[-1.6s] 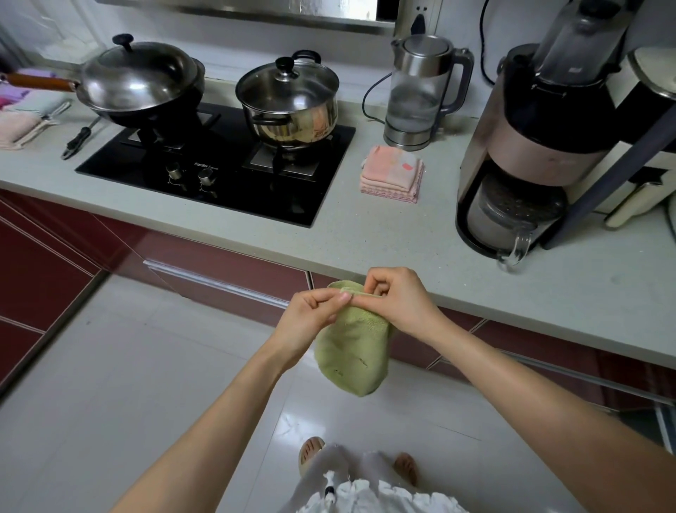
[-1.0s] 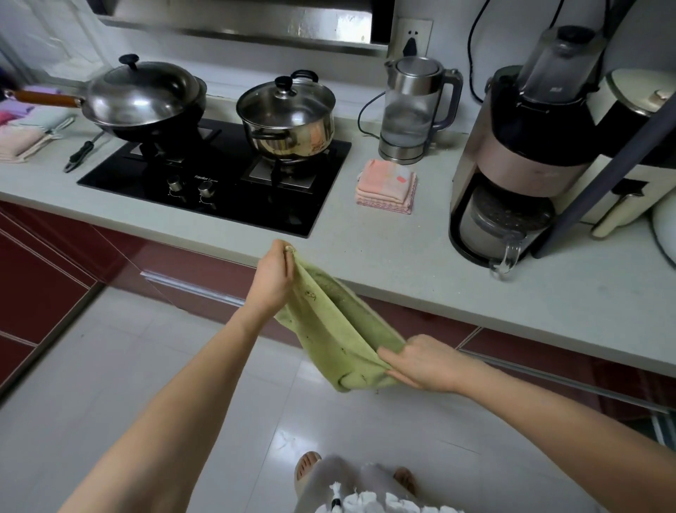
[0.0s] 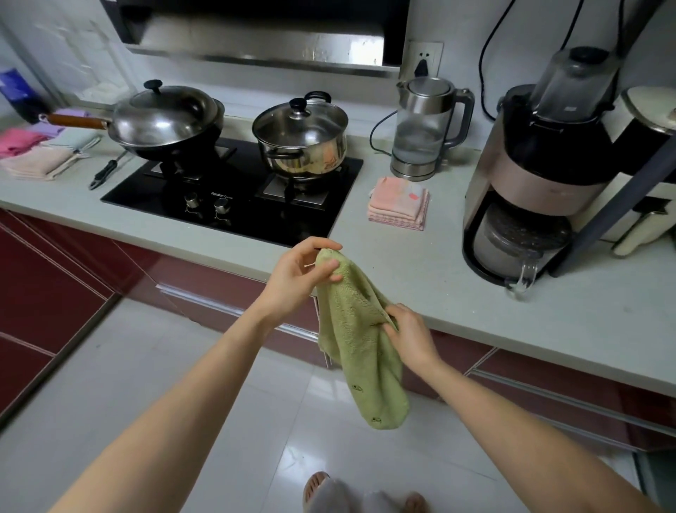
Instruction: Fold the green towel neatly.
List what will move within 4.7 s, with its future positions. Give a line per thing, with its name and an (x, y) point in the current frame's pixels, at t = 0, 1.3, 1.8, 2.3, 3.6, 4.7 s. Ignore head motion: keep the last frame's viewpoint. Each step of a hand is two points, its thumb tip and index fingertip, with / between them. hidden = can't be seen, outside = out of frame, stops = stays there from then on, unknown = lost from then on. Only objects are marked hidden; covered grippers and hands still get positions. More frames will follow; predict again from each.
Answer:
green towel with small avocado prints: (361, 338) (391, 326) (392, 326) (375, 346) (401, 379) (375, 381)
left hand: (336, 260)/(340, 252) (323, 265)/(324, 264) (311, 286)/(309, 290) (314, 293)/(312, 298) (364, 354)/(367, 340) (366, 343)/(375, 344)
right hand: (386, 325)/(377, 317) (473, 328)/(489, 337) (471, 295)/(481, 299) (470, 308)/(471, 306) (430, 340)/(432, 345) (380, 365)/(373, 336)

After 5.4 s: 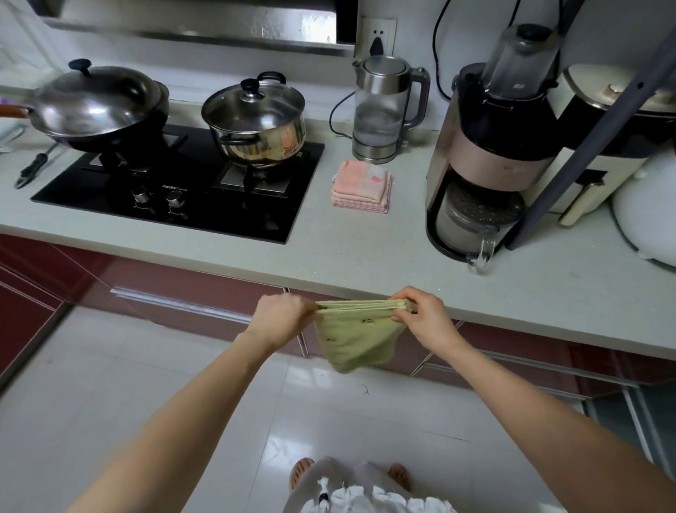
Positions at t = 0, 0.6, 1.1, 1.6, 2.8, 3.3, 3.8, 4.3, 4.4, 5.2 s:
green towel with small avocado prints: (359, 332) (368, 331) (353, 290) (363, 234) (331, 242) (331, 209) (336, 206) (330, 202) (330, 202) (295, 207)
left hand: (322, 306)/(307, 313) (348, 290)/(353, 258) (353, 236)/(358, 230) (348, 163)/(352, 162) (263, 199)/(261, 213) (267, 194)/(266, 207) (277, 201)/(277, 211) (283, 228)/(286, 207) (275, 228)/(281, 205) (273, 219)/(268, 225)
right hand: (396, 313)/(390, 306) (356, 286)/(373, 261) (366, 302)/(373, 293) (387, 277)/(394, 267) (397, 231)/(403, 241) (367, 222)/(375, 226) (390, 225)/(389, 227) (299, 237)/(309, 223) (315, 231)/(325, 215) (324, 240)/(336, 228)

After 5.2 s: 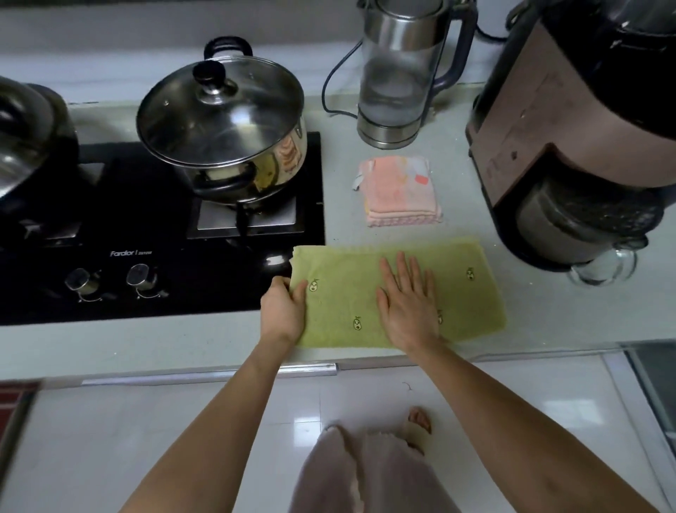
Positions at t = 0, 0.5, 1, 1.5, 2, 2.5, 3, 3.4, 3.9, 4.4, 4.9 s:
green towel with small avocado prints: (375, 294) (460, 288) (497, 282) (476, 273) (487, 284) (531, 280) (553, 266) (538, 279) (432, 291) stops
left hand: (302, 279)/(295, 285) (429, 264)/(418, 252) (464, 264)/(446, 238) (484, 261)/(461, 233) (415, 262)/(429, 242) (446, 259)/(444, 233) (444, 268)/(428, 249) (452, 231)/(431, 238) (386, 250)/(350, 230) (398, 338)/(386, 289) (369, 336)/(402, 299)
right hand: (381, 289)/(386, 263) (479, 286)/(496, 278) (479, 266)/(472, 270) (481, 266)/(474, 261) (446, 244)/(468, 238) (501, 247)/(509, 232) (524, 218)/(532, 189) (550, 178)/(547, 193) (460, 244)/(460, 246) (441, 284)/(461, 292) (445, 279)/(455, 290)

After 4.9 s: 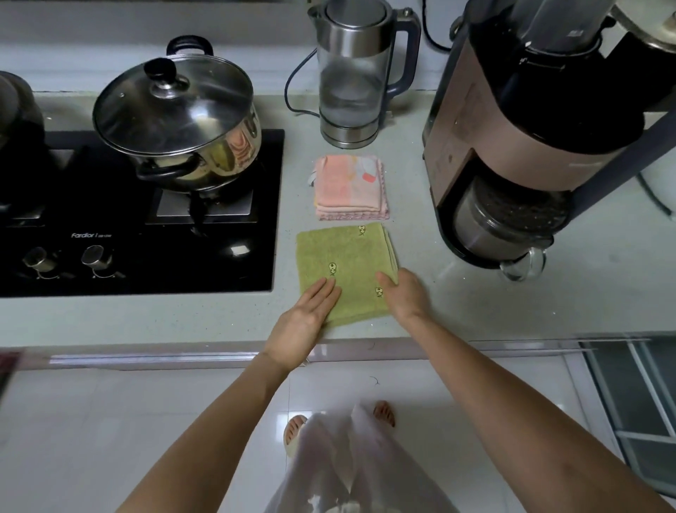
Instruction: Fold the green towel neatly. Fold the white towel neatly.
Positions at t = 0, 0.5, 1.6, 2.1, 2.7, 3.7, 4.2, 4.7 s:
left hand: (305, 320)/(337, 286) (330, 321)/(347, 286) (314, 268)/(300, 254) (385, 250)/(385, 245) outside outside outside outside
right hand: (380, 270)/(392, 281) (395, 280)/(401, 273) (396, 249)/(398, 244) (424, 285)/(420, 290) outside outside outside outside

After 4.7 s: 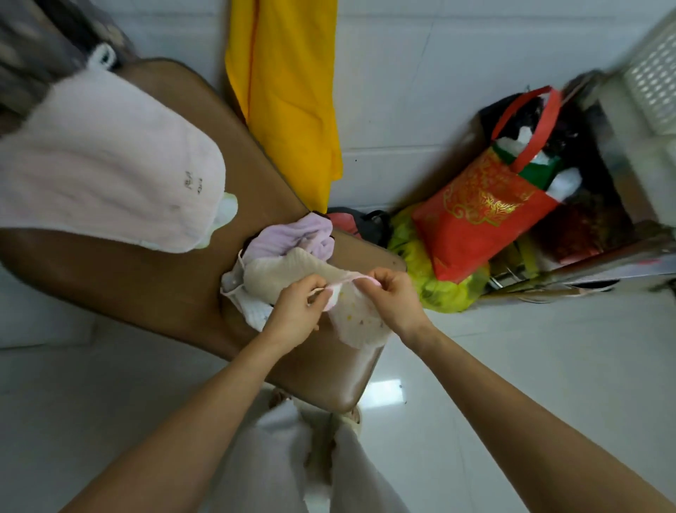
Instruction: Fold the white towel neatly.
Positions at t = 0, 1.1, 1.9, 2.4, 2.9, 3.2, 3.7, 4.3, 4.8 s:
white patterned towel with pink trim: (333, 296) (339, 358) (305, 358) (324, 337) (297, 370) (301, 355) (283, 382) (266, 335) (270, 329)
left hand: (331, 286)/(330, 292) (229, 252)/(214, 253) (208, 277)/(203, 273) (288, 325)/(304, 298) (302, 313)/(319, 314) (288, 324)/(294, 311) (284, 313)/(300, 319) (284, 303)/(291, 299) (287, 283)/(299, 275)
right hand: (356, 279)/(369, 297) (448, 392)/(459, 413) (441, 393)/(432, 411) (357, 335)/(359, 329) (328, 329)/(313, 333) (323, 336)/(305, 341) (306, 366)/(285, 350) (299, 347)/(327, 329) (296, 313)/(295, 308)

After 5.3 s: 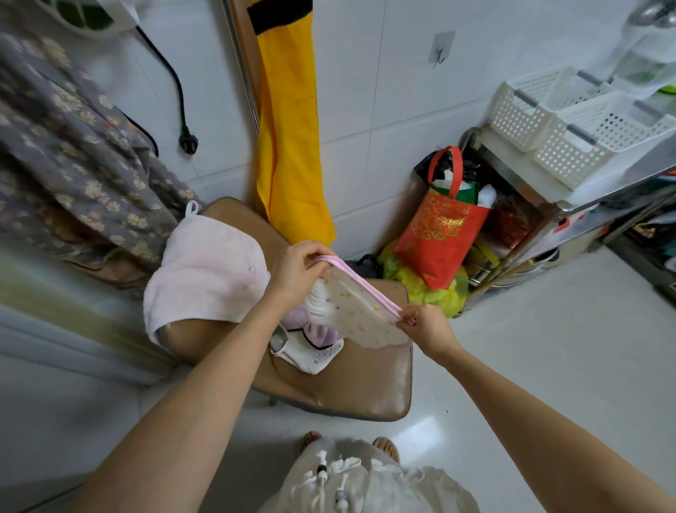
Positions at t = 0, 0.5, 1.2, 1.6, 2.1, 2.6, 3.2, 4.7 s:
white patterned towel with pink trim: (357, 309) (359, 324) (374, 375) (363, 348) (357, 344) (361, 356) (355, 352) (372, 386)
left hand: (325, 263)/(334, 260) (292, 288)/(298, 291) (322, 347)/(324, 340) (321, 314)/(329, 312) (319, 363)/(323, 361) (336, 378)/(336, 380) (325, 386)/(324, 379) (351, 394)/(345, 400)
right hand: (399, 324)/(403, 329) (420, 314)/(411, 305) (428, 352)/(426, 351) (397, 320)/(396, 322) (362, 346)/(359, 335) (337, 345)/(333, 326) (341, 344)/(339, 328) (409, 395)/(413, 398)

